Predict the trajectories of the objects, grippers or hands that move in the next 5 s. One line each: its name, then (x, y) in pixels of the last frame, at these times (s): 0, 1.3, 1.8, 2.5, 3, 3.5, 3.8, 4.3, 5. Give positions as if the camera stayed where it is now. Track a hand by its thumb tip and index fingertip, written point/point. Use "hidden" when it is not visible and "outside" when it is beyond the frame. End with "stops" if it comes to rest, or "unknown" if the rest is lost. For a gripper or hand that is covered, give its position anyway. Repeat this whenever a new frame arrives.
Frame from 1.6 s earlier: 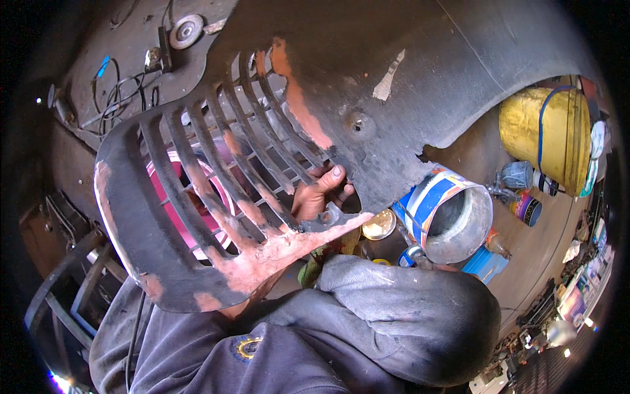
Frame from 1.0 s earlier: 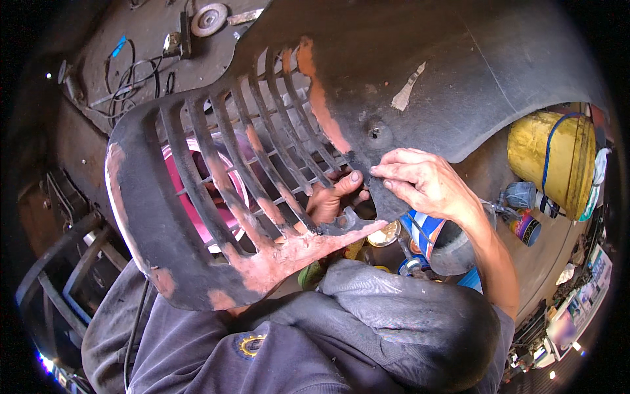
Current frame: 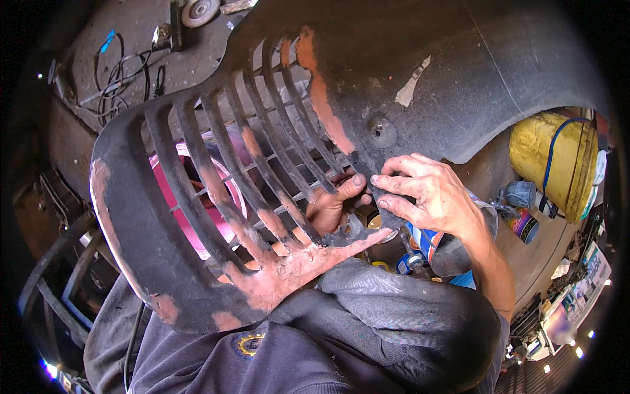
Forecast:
corded soldering iron: hidden hidden hidden hidden hidden (415, 258) (415, 258) (405, 266) (464, 229)
right hand: (388, 204)/(381, 182) (385, 203)/(379, 182) (388, 207)/(380, 185) (387, 207)/(379, 183) (389, 203)/(381, 171) (477, 261)/(483, 257) (452, 298)/(454, 300) (424, 290)/(421, 287) (480, 268)/(481, 229)

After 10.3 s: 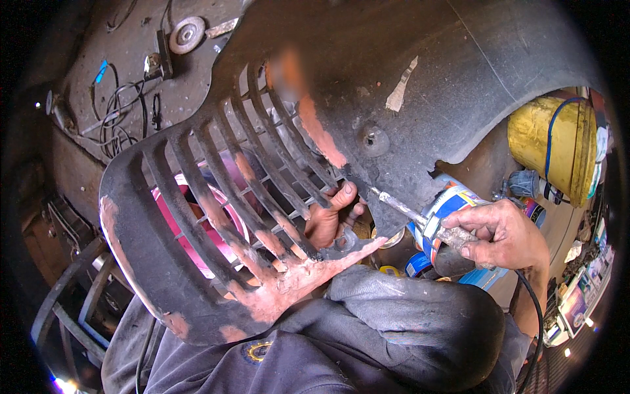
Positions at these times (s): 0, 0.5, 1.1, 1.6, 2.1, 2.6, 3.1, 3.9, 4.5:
corded soldering iron: (431, 227) (433, 230) (433, 229) (433, 229) (437, 227) (435, 231) (436, 230) (445, 199) (426, 210)
right hand: (465, 252)/(447, 226) (469, 256)/(453, 229) (467, 252)/(449, 227) (466, 252)/(449, 226) (470, 253)/(454, 227) (469, 256)/(452, 230) (469, 253)/(452, 229) (471, 240)/(463, 198) (458, 240)/(445, 207)

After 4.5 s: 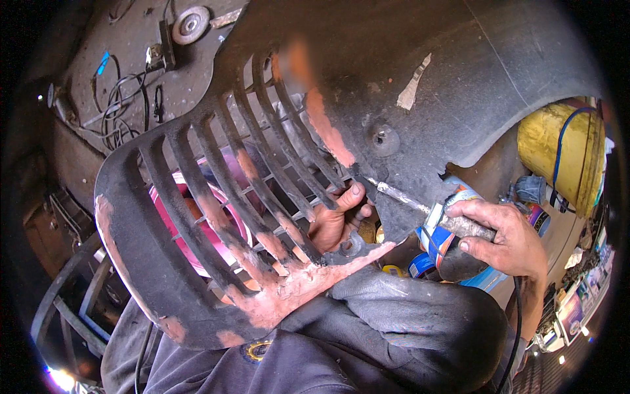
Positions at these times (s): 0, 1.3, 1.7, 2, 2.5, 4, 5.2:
corded soldering iron: (435, 216) (468, 195) (433, 213) (431, 211) (431, 209) (448, 234) (448, 229)
right hand: (465, 247)/(455, 213) (486, 234)/(483, 195) (461, 246)/(454, 213) (459, 244)/(452, 211) (461, 240)/(451, 209) (479, 265)/(469, 233) (475, 256)/(465, 224)

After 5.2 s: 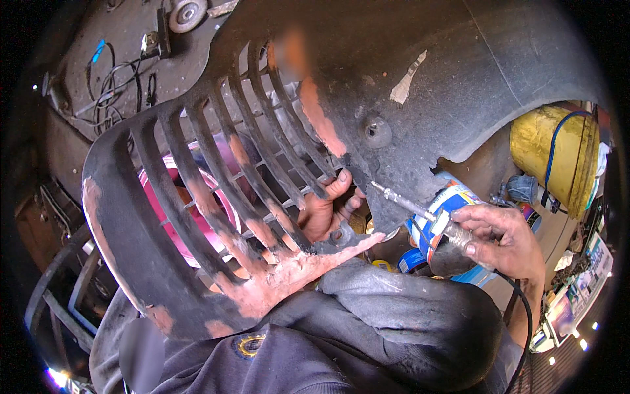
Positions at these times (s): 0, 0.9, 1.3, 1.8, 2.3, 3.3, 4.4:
right hand: (468, 250)/(458, 218) (473, 237)/(458, 214) (476, 237)/(461, 213) (471, 241)/(458, 215) stops

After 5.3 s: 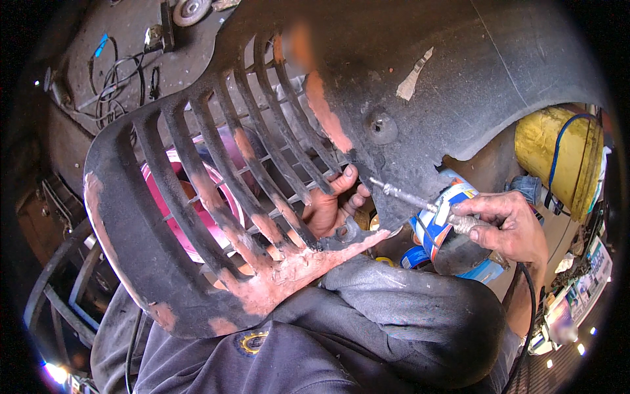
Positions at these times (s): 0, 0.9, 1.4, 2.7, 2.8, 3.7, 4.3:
corded soldering iron: (443, 213) (382, 143) (383, 146) (387, 154) (389, 152) (380, 144) (388, 143)
left hand: (351, 166)/(352, 169) (350, 169)/(356, 165) (349, 170)/(356, 167) (341, 198)/(350, 193) (343, 209)/(351, 204) outside unknown
right hand: (472, 238)/(459, 210) (396, 213)/(388, 176) (394, 217)/(386, 179) (396, 224)/(390, 189) (396, 222)/(390, 188) (398, 212)/(394, 179) (387, 208)/(387, 175)

